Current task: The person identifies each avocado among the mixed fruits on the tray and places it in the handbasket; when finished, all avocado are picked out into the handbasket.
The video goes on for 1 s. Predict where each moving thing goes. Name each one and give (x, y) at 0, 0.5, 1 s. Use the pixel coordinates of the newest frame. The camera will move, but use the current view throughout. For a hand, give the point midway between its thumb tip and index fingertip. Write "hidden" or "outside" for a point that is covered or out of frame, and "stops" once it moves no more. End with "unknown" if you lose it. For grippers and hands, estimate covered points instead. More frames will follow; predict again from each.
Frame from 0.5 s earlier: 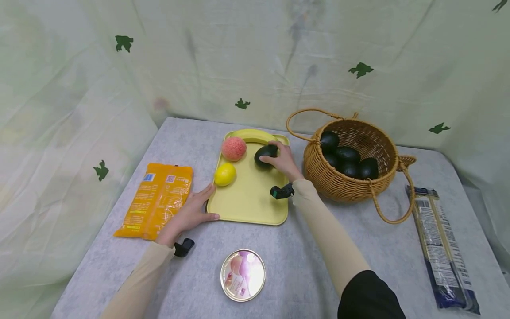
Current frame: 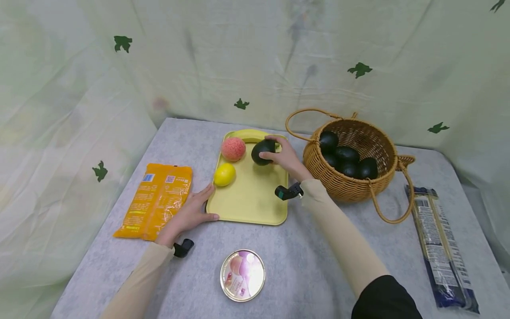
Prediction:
dark green avocado: (264, 152) (287, 136) (338, 134)
right hand: (255, 145) (281, 128) (336, 124)

